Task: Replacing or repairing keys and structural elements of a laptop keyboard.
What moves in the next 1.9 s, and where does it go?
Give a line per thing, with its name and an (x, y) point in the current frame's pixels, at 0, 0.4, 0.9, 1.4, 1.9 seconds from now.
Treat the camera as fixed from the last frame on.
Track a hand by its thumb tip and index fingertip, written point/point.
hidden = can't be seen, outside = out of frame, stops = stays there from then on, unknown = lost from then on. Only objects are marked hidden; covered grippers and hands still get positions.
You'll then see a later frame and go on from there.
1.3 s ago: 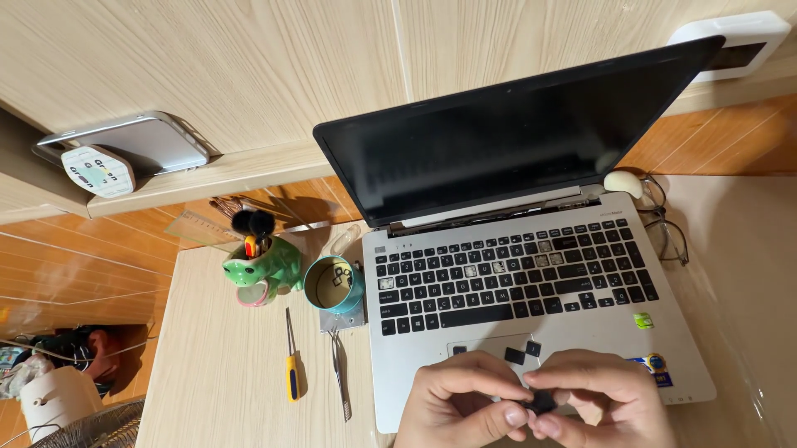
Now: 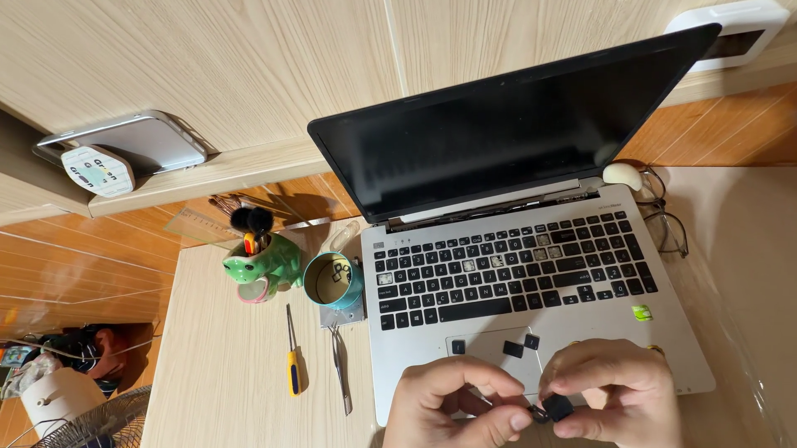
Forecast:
small black scissor hinge clip: (538, 413) hidden hidden hidden (510, 391)
left hand: (520, 413)/(515, 393) (529, 413)/(502, 402) (528, 410)/(501, 402) (525, 405)/(495, 399) (496, 395)/(486, 365)
right hand: (566, 436)/(563, 386) (555, 441)/(554, 393) (552, 440)/(549, 392) (549, 431)/(543, 383) (557, 425)/(550, 385)

